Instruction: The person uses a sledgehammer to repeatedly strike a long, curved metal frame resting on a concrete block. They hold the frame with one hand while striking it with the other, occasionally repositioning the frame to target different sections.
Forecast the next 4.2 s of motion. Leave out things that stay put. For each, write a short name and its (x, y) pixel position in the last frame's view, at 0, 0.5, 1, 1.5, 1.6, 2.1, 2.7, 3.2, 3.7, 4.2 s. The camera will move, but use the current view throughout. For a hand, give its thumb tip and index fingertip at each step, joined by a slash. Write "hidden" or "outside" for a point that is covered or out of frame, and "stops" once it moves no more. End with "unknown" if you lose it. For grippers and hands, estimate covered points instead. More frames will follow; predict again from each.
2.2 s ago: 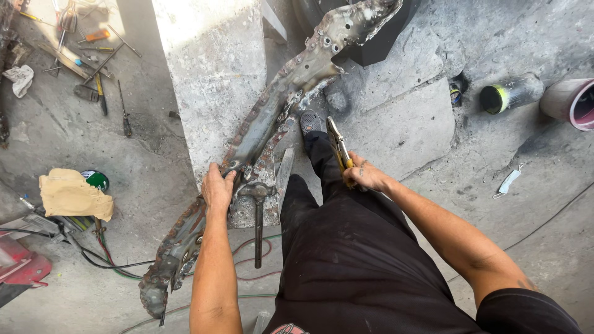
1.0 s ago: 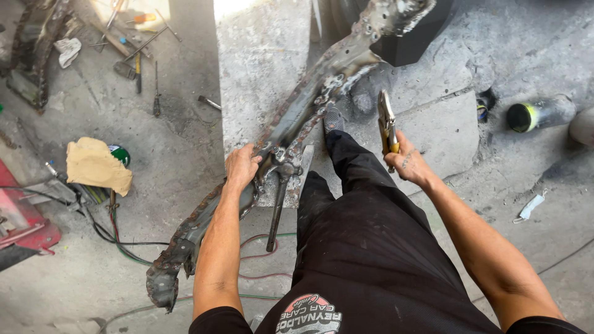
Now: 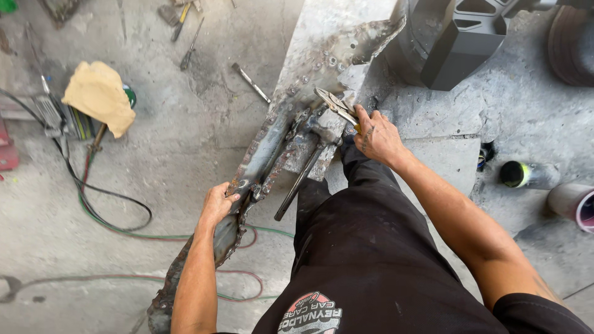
long curved metal frame: (260, 160) (266, 174) (236, 176) (251, 190) (257, 188) (277, 183) (283, 176) (280, 178) stops
yellow-handled locking pliers: (340, 109) (327, 102) (311, 117) (304, 104) (309, 103) (342, 111) (337, 103) (337, 105) (336, 108) (391, 85)
left hand: (239, 195)/(236, 188) (252, 199)/(246, 201) (222, 209)/(221, 216) (233, 224)/(234, 226) (239, 223)/(238, 228) (260, 212)/(256, 221) (264, 213)/(258, 222) (261, 214)/(256, 222) stops
right hand: (359, 135)/(359, 103) (352, 117)/(353, 104) (334, 128)/(338, 121) (332, 121)/(333, 110) (334, 118)/(334, 107) (361, 126)/(365, 113) (356, 120)/(360, 108) (354, 119)/(357, 110) (350, 126)/(354, 121) (388, 106)/(394, 97)

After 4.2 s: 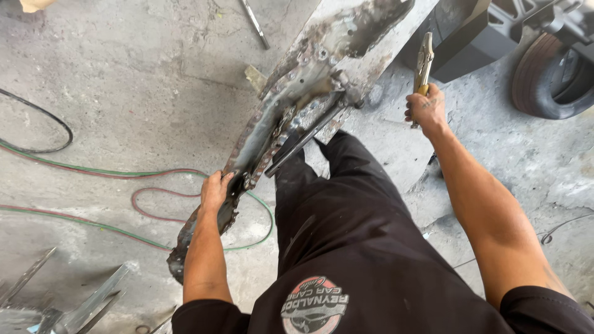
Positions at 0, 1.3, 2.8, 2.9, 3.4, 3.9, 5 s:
long curved metal frame: (260, 137) (260, 149) (265, 157) (270, 155) (270, 153) (271, 150) (263, 159)
yellow-handled locking pliers: (423, 72) hidden (401, 50) stops
steel-handled sledgehammer: (312, 132) (312, 132) (312, 132) (312, 132) (326, 129) (373, 146) (423, 137)
left hand: (232, 171)/(223, 178) (240, 169)/(231, 175) (222, 211)/(215, 214) (221, 210)/(215, 214) (222, 211)/(215, 215) (225, 211)/(218, 217) (224, 221)/(218, 228)
right hand: (410, 94)/(417, 86) (273, 196)/(275, 184) (258, 189)/(260, 184) (277, 185)/(279, 175) (308, 143)/(310, 140) (368, 178)/(370, 178) (398, 144)/(395, 142)

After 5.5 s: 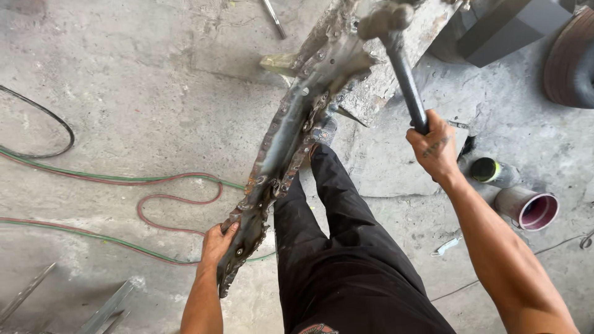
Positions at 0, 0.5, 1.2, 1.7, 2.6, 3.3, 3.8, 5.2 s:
long curved metal frame: (278, 153) (282, 149) (282, 156) (279, 160) (284, 165) (283, 161) (280, 165) (272, 170)
steel-handled sledgehammer: (405, 79) (400, 69) (401, 67) (530, 56) (395, 88) (411, 78) (401, 85) (394, 86)
left hand: (237, 225)/(228, 231) (240, 225)/(233, 231) (241, 224)/(234, 237) (242, 225)/(233, 237) (244, 230)/(240, 240) (251, 235)/(240, 243) (249, 237)/(239, 242) (244, 246)/(231, 251)
right hand: (412, 132)/(417, 131) (412, 110)/(417, 104) (409, 116)/(411, 112) (457, 90)/(465, 89) (405, 131)/(406, 125) (415, 135)/(418, 129) (414, 121)/(415, 116) (409, 129)/(407, 122)

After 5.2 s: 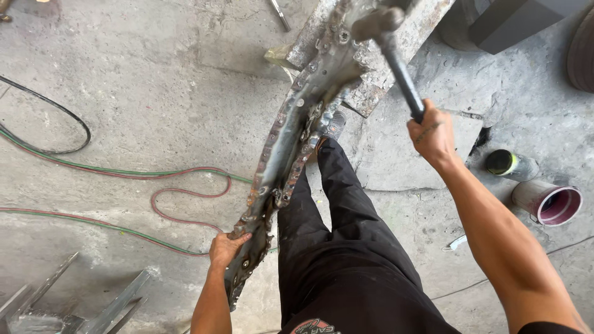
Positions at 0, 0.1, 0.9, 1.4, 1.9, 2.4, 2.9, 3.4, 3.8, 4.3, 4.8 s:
steel-handled sledgehammer: (401, 74) (415, 74) (452, 60) (426, 81) (416, 101) (409, 100) (422, 81) (386, 85) (391, 88) (438, 84) (457, 75)
right hand: (416, 119)/(415, 112) (425, 122)/(431, 122) (447, 107)/(453, 110) (426, 136)/(431, 132) (414, 132)/(419, 128) (408, 134)/(416, 132) (420, 133)/(429, 132) (414, 128)/(414, 127) (416, 124)/(420, 119) (431, 121)/(438, 121) (444, 122)/(452, 126)

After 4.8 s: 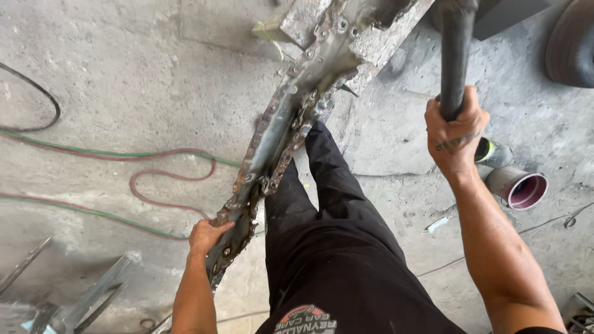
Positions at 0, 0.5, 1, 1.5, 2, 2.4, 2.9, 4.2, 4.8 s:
long curved metal frame: (269, 148) (267, 146) (262, 142) (266, 147) (270, 149) (265, 152) (257, 156) (258, 155) (246, 123)
steel-handled sledgehammer: (455, 54) (443, 57) (426, 65) (388, 65) (475, 52) (486, 53) (434, 30) (466, 91) (411, 59)
left hand: (234, 225)/(220, 230) (231, 225)/(218, 230) (229, 227)/(213, 230) (231, 228)/(217, 236) (231, 229)/(217, 233) (227, 233)/(212, 243) (220, 237)/(204, 242) (210, 236)/(197, 249) (194, 242)/(201, 254)
right hand: (439, 102)/(446, 107) (434, 110)/(444, 113) (432, 111)/(442, 113) (405, 105)/(408, 101) (435, 106)/(443, 109) (445, 104)/(451, 106) (433, 80)/(436, 78) (424, 130)/(426, 131) (367, 86)/(365, 86)

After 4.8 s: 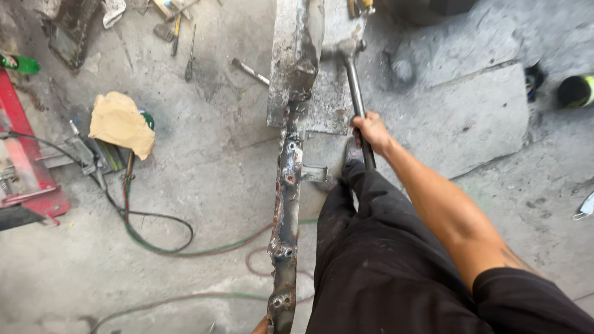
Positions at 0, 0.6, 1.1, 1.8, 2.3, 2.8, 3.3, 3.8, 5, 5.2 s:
long curved metal frame: (289, 190) (288, 222) (264, 216) (251, 212) (245, 219) (249, 224) (264, 223) (267, 210) (278, 218) (277, 214)
steel-handled sledgehammer: (356, 96) (344, 109) (344, 109) (344, 109) (344, 109) (344, 109) (344, 109) (344, 109) (346, 99) (316, 105)
left hand: (282, 296)/(293, 305) (284, 332)/outside (238, 302)/(253, 314) (192, 284)/(197, 295) (182, 298)/(190, 309) (196, 277)/(196, 291) (220, 266)/(218, 279) (220, 258)/(220, 271) (220, 270)/(220, 283) (221, 268)/(221, 281)
right hand: (352, 123)/(353, 122) (328, 217)/(315, 200) (254, 221)/(248, 223) (239, 238)/(267, 219) (283, 174)/(289, 170) (287, 176)/(283, 178) (302, 173)/(301, 176) (305, 168)/(303, 169) (365, 123)/(372, 123) (346, 133)/(350, 134)

